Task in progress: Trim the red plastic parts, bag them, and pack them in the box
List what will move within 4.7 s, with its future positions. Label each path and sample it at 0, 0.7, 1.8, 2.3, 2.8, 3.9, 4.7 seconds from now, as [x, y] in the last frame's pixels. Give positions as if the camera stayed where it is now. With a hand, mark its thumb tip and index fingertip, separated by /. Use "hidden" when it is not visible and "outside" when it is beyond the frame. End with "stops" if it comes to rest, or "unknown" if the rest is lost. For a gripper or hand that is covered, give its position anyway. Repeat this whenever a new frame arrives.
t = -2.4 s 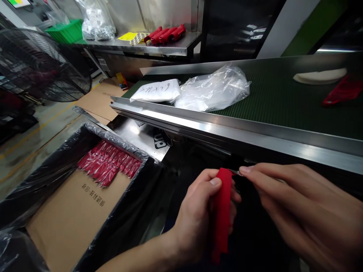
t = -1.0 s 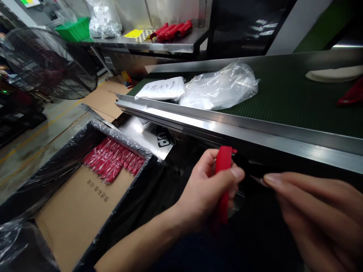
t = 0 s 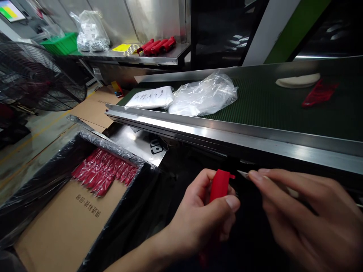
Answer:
red plastic part: [216, 208] [228, 211] [218, 231] [230, 220] [269, 100] [261, 110] [261, 110]
red plastic part: [319, 94] [319, 94] [319, 94] [319, 94] [319, 94] [220, 186] [217, 218]
craft knife with pale handle: [267, 184] [253, 172] [269, 192] [342, 189] outside hidden [232, 181]
left hand: [242, 197]/[227, 192] [238, 211]/[240, 205] [229, 191]/[249, 209] [244, 185]/[258, 194] [273, 105]/[273, 92] [230, 157]/[225, 152] [221, 191]/[225, 190]
right hand: [268, 197]/[257, 177] [267, 197]/[254, 176] [265, 211]/[253, 194] unknown

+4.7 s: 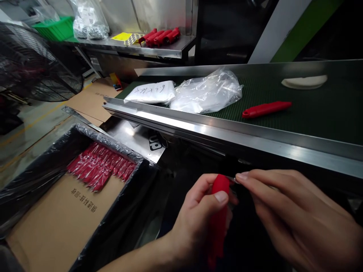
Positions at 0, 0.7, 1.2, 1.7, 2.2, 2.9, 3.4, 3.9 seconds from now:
red plastic part: [218, 218] [213, 211] [212, 195] [210, 197] [220, 211] [219, 227] [213, 236] [215, 243]
craft knife with pale handle: [237, 181] [232, 202] [243, 194] [254, 187] [243, 184] [252, 196] [268, 185] [280, 205]
left hand: [225, 192]/[229, 191] [212, 176]/[225, 176] [210, 164]/[223, 163] [225, 175]/[220, 165] [252, 215]/[233, 194] [246, 224]/[236, 202] [228, 211]/[253, 209] [216, 203]/[272, 245]
right hand: [256, 197]/[237, 181] [252, 218]/[230, 200] unknown

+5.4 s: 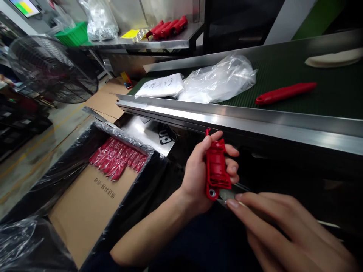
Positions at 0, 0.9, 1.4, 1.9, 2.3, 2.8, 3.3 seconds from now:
red plastic part: [217, 166] [201, 158] [184, 165] [188, 159] [192, 155] [213, 161] [238, 175]
craft knife with pale handle: [233, 202] hidden hidden hidden [341, 111] stops
small clear plastic bag: hidden hidden hidden hidden [205, 153] [215, 177] [217, 172]
left hand: [208, 138]/[226, 133] [194, 134]/[210, 129] [194, 153]/[193, 156] unknown

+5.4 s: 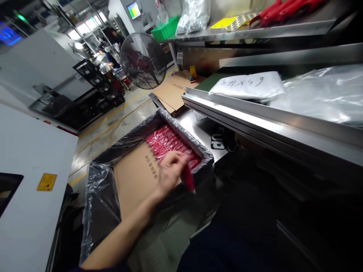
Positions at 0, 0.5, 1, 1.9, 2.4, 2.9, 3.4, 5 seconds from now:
red plastic part: outside outside outside [271, 187] [269, 210] [304, 186] [291, 217] outside
red plastic part: [186, 175] [165, 161] [169, 158] stops
small clear plastic bag: [185, 174] [165, 161] [169, 158] stops
left hand: [186, 160]/[185, 164] [160, 162]/[161, 165] unknown

